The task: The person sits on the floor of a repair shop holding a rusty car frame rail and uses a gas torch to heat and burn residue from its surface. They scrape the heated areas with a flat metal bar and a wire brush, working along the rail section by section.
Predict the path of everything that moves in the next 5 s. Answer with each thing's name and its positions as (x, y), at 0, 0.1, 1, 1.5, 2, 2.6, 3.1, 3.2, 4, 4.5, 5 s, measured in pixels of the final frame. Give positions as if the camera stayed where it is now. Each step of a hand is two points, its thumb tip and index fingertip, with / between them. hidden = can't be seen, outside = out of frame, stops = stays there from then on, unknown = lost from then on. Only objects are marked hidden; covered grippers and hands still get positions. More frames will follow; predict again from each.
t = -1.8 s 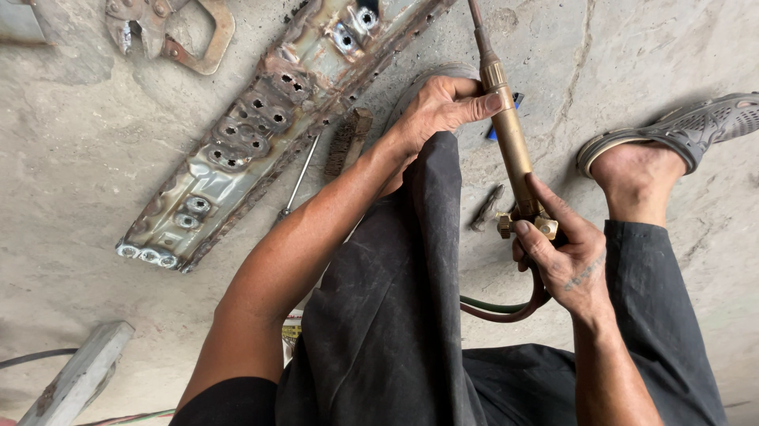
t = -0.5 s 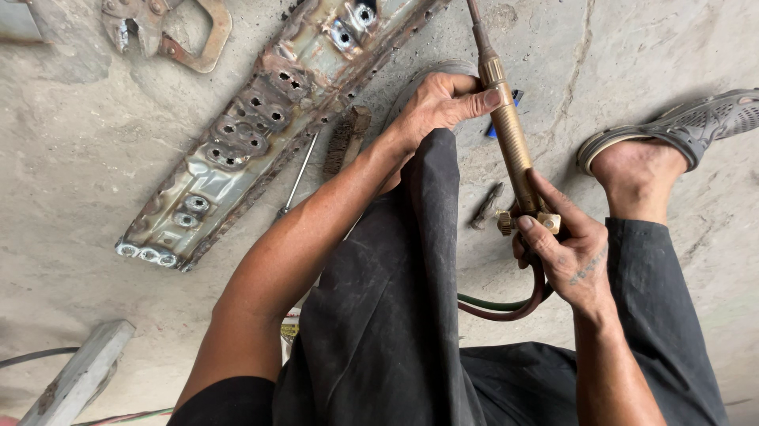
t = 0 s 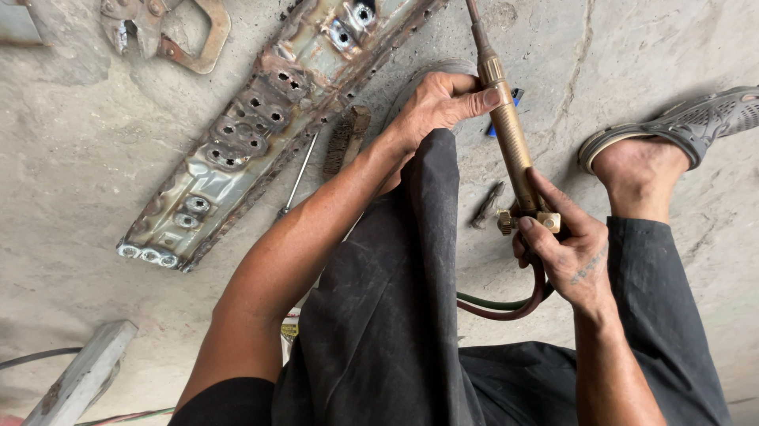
brass gas torch with hoses: (508, 130) (507, 129) (507, 129) (507, 131) (507, 130) (506, 132) (506, 132) (503, 125) (503, 111) stops
right hand: (524, 222)/(534, 174) (526, 223)/(534, 173) (524, 222)/(532, 173) (524, 220)/(532, 175) (525, 222)/(532, 175) (523, 224)/(532, 176) (516, 223)/(530, 176) (510, 217)/(523, 169) (517, 207)/(528, 157) stops

